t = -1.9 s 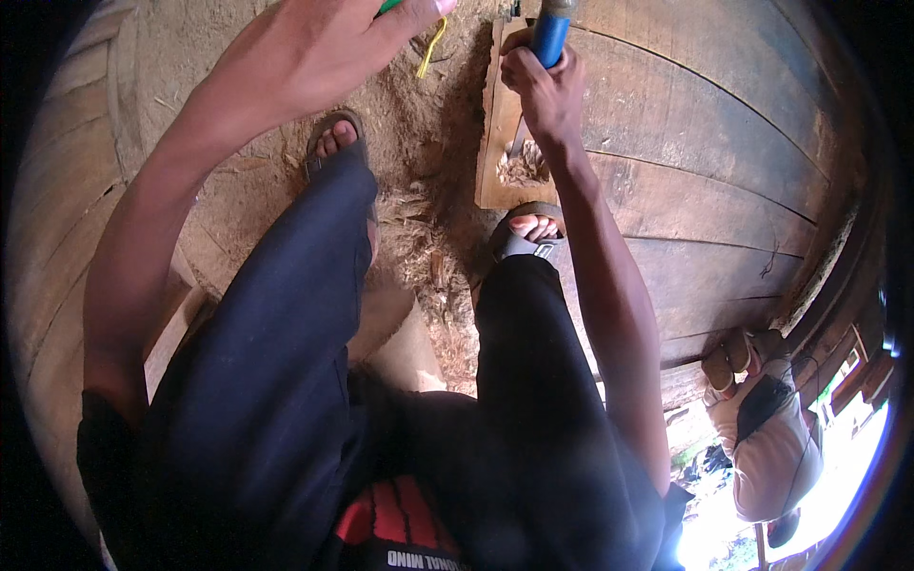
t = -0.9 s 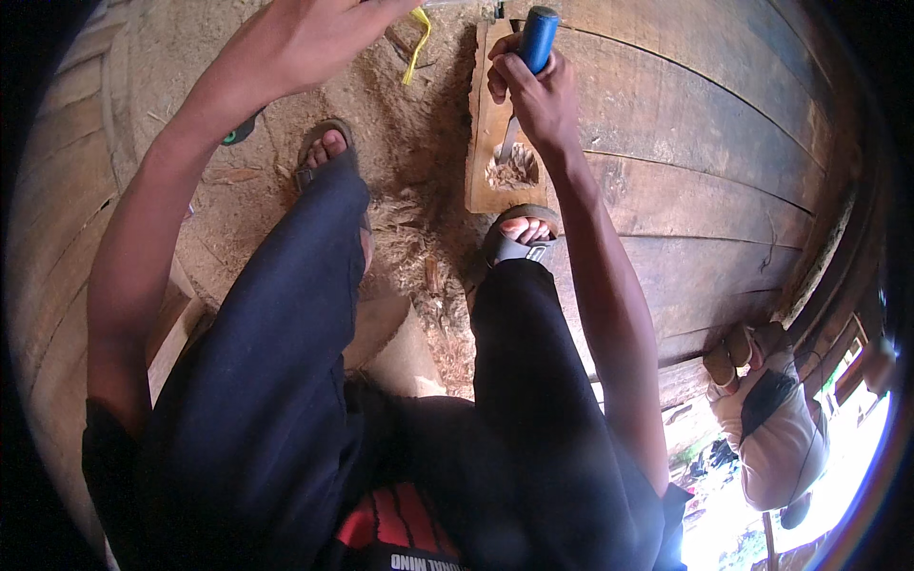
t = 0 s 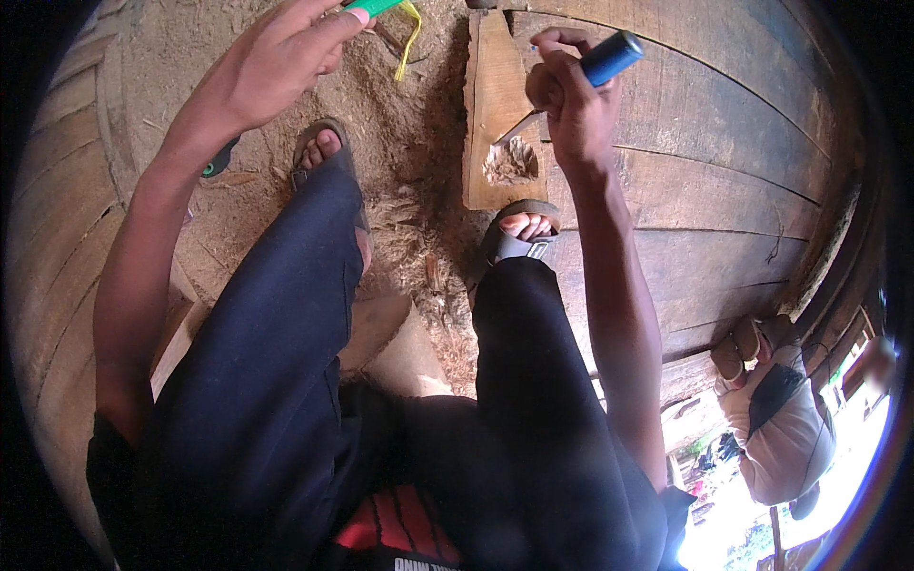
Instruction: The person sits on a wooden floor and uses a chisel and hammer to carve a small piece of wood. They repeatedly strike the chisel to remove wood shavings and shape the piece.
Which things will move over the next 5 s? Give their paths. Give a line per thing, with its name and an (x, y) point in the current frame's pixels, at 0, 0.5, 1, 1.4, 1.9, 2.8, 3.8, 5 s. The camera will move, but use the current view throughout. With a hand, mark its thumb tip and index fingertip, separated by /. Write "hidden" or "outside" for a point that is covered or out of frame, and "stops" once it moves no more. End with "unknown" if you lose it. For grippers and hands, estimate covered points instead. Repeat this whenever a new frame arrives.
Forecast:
green-handled claw hammer: (340, 20) (316, 46) (313, 32) (327, 10) (340, 13) outside outside outside
blue-handled chisel: (566, 86) (564, 95) (549, 96) (520, 87) (499, 75) (504, 65) (530, 98) (558, 62)
left hand: (357, 17)/(373, 19) (350, 5)/(370, 18) outside (343, 8)/outside (383, 1)/outside outside outside outside
right hand: (548, 51)/(540, 44) (541, 85)/(523, 50) (514, 92)/(499, 72) (481, 77)/(475, 73) (463, 67)/(457, 68) (471, 54)/(465, 61) (509, 73)/(498, 75) (549, 28)/(540, 33)

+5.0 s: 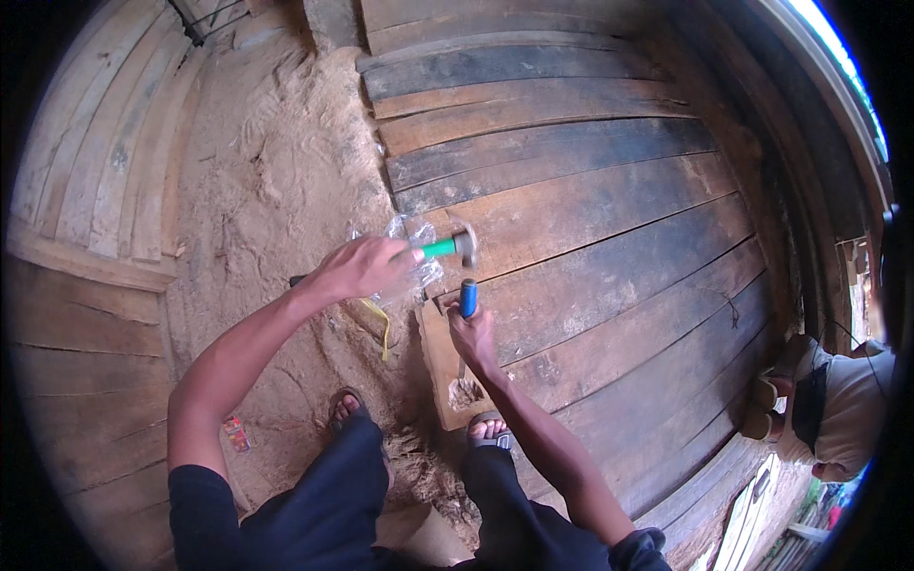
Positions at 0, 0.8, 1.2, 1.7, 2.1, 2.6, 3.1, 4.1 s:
green-handled claw hammer: (400, 258) (396, 263) (398, 277) (417, 203) (386, 213) (394, 265) (395, 275) (448, 299)
blue-handled chisel: (467, 321) (476, 329) (563, 387) (696, 408) (842, 409) (516, 361) (496, 377) (495, 365)
left hand: (419, 253)/(395, 266) (406, 269)/(387, 283) (411, 273)/(398, 292) (427, 218)/(424, 202) (402, 237)/(397, 221) (419, 267)/(397, 268) (421, 277)/(395, 280) (482, 310)/(450, 306)
right hand: (454, 304)/(452, 306) (462, 321)/(461, 323) (553, 369)/(547, 363) (655, 554)/(655, 550) (822, 400)/(820, 384) (511, 331)/(503, 335) (487, 350)/(482, 356) (490, 339)/(485, 354)

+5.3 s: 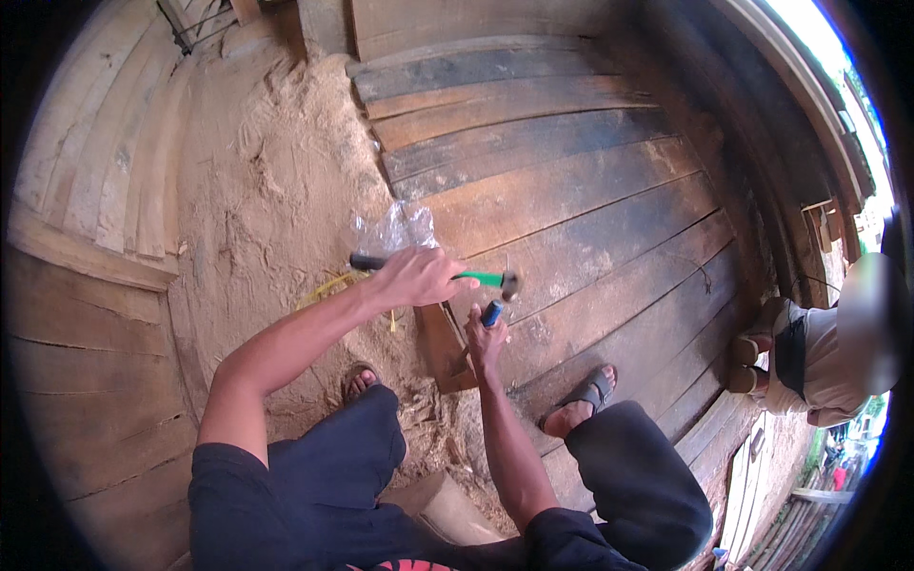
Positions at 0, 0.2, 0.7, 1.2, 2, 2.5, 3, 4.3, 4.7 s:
green-handled claw hammer: (443, 274) (439, 263) (398, 317) (399, 317) (373, 308) (366, 319) (371, 320) (395, 348) (408, 363)
blue-handled chisel: (484, 325) (494, 329) (517, 363) (533, 366) (465, 372) (440, 398) (473, 389) (501, 372) (477, 387)
left hand: (473, 282)/(448, 276) (468, 272)/(443, 270) (401, 323)/(395, 317) (403, 326)/(397, 314) (390, 305)/(377, 314) (384, 311)/(372, 329) (373, 314)/(377, 327) (402, 350)/(401, 347) (412, 367)/(410, 362)
right hand: (474, 308)/(474, 321) (491, 309)/(486, 321) (537, 347)/(530, 350) (521, 352)/(521, 353) (454, 388)/(474, 353) (431, 404)/(459, 363) (463, 391)/(485, 358) (481, 370)/(486, 373) (457, 385)/(471, 380)

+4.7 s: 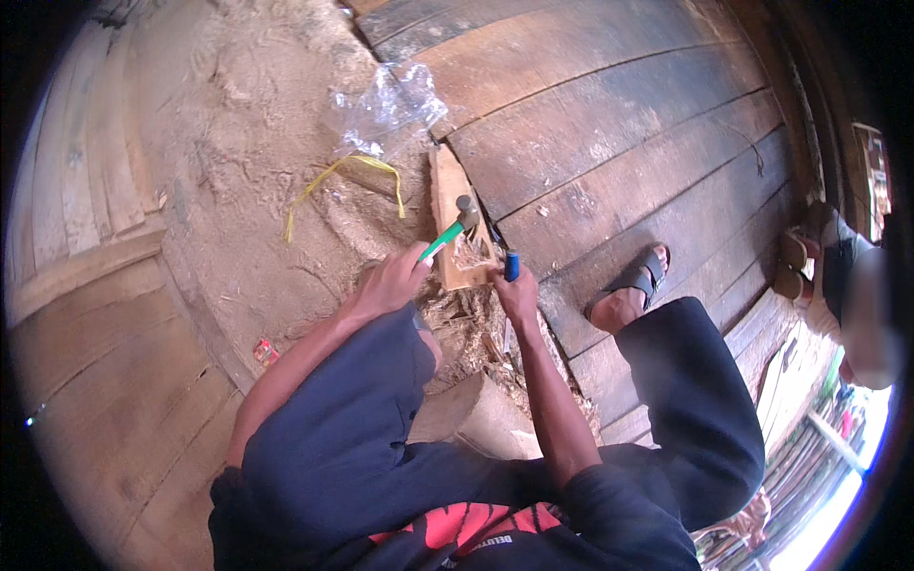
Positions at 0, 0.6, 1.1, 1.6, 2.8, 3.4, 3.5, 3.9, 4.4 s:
green-handled claw hammer: (424, 256) (427, 267) (408, 275) (365, 235) hidden (438, 286) (437, 290) (446, 297) (437, 324)
blue-handled chisel: (511, 271) (493, 281) (492, 278) (561, 215) (446, 200) (470, 212) (469, 210) (473, 195) (477, 210)
left hand: (429, 261)/(428, 254) (430, 275)/(425, 271) (412, 277)/(408, 270) (378, 235)/(377, 239) (105, 151)/(136, 99) (455, 293)/(430, 283) (456, 301)/(434, 288) (448, 316)/(428, 298) (453, 332)/(436, 314)
right hand: (489, 271)/(503, 262) (468, 281)/(487, 269) (467, 282)/(491, 264) (539, 187)/(536, 181) (433, 200)/(429, 196) (448, 210)/(445, 209) (447, 211)/(444, 209) (442, 206)/(441, 201) (454, 215)/(445, 210)

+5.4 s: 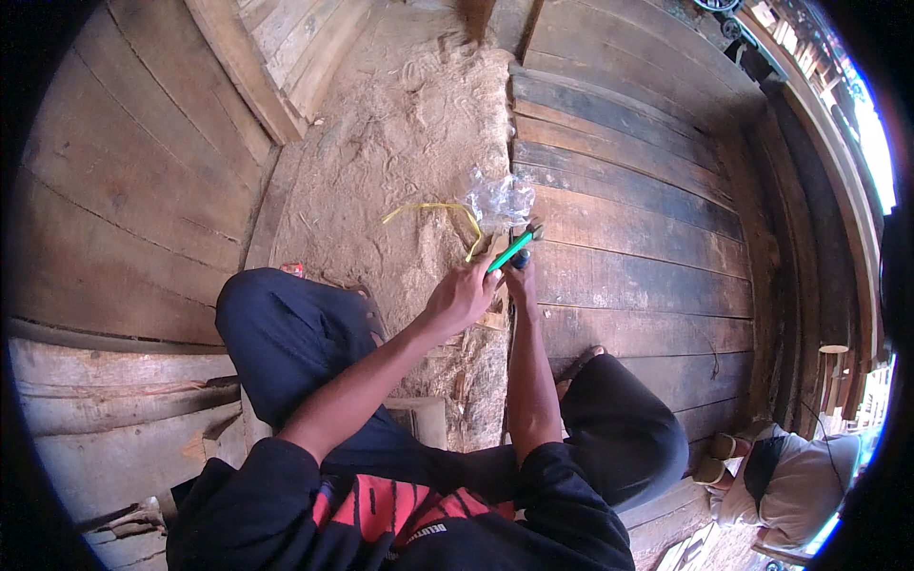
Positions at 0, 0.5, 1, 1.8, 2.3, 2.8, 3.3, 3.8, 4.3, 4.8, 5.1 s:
green-handled claw hammer: (488, 271) (488, 264) (487, 260) (497, 268) (461, 262) (480, 263) (496, 267) (501, 283) (504, 291) stops
blue-handled chisel: (518, 264) (517, 263) (517, 259) (525, 261) (533, 271) (522, 277) (524, 277) (522, 278) (529, 279) stops
left hand: (496, 271)/(487, 269) (497, 268)/(486, 265) (496, 263)/(485, 260) (504, 270)/(494, 266) (469, 262)/(461, 263) (488, 262)/(477, 262) (506, 269)/(492, 270) (506, 288)/(497, 286) (508, 297)/(500, 290) (513, 299)/(505, 289) (507, 303)/(498, 296)
right hand: (503, 256)/(500, 259) (502, 257)/(499, 260) (504, 254)/(501, 253) (510, 256)/(506, 259) (529, 255)/(527, 256) (509, 268)/(508, 272) (511, 268)/(509, 272) (508, 270)/(507, 272) (512, 270)/(510, 274) stops

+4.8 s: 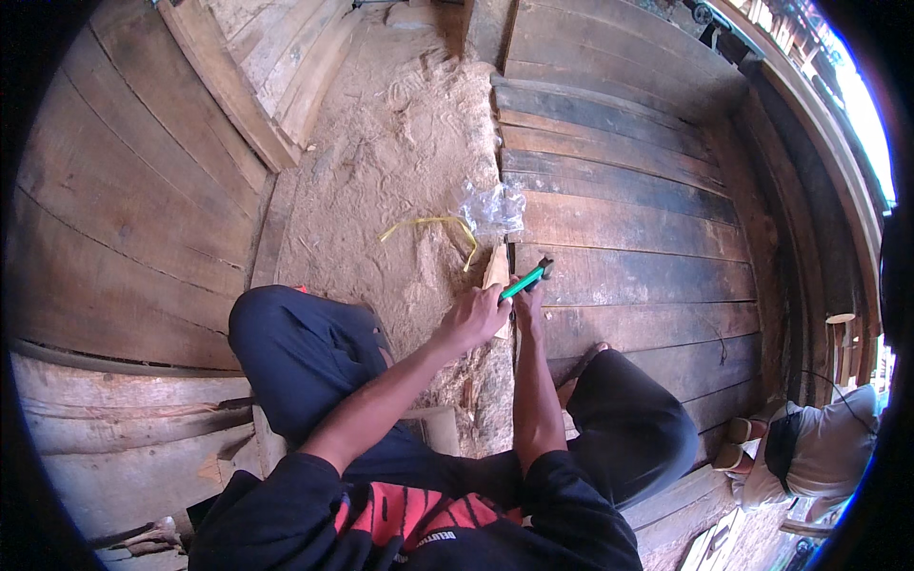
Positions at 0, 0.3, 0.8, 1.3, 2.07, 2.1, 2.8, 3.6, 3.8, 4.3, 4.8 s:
green-handled claw hammer: (501, 297) (502, 295) (500, 302) (466, 316) (448, 334) (448, 333) (447, 322) (438, 286) (413, 298) (419, 348) (414, 341)
blue-handled chisel: (528, 287) (526, 285) (528, 289) (526, 295) (517, 296) (517, 297) (512, 296) (472, 299) (451, 305) (448, 308) (448, 297)
left hand: (508, 301)/(499, 293) (502, 306)/(493, 300) (502, 308)/(495, 299) (467, 325)/(458, 322) (441, 346)/(438, 346) (442, 343)/(439, 344) (455, 328)/(440, 329) (446, 286)/(443, 297) (420, 295)/(421, 308) (424, 345)/(424, 357) (419, 338)/(421, 350)
right hand: (512, 278)/(509, 279) (510, 278)/(507, 282) (517, 278)/(514, 280) (517, 284)/(516, 281) (514, 277)/(511, 277) (515, 278)/(512, 279) (505, 280)/(503, 283) (454, 297)/(467, 279) (442, 305)/(443, 297) (444, 306)/(445, 304) (438, 297)/(441, 294)

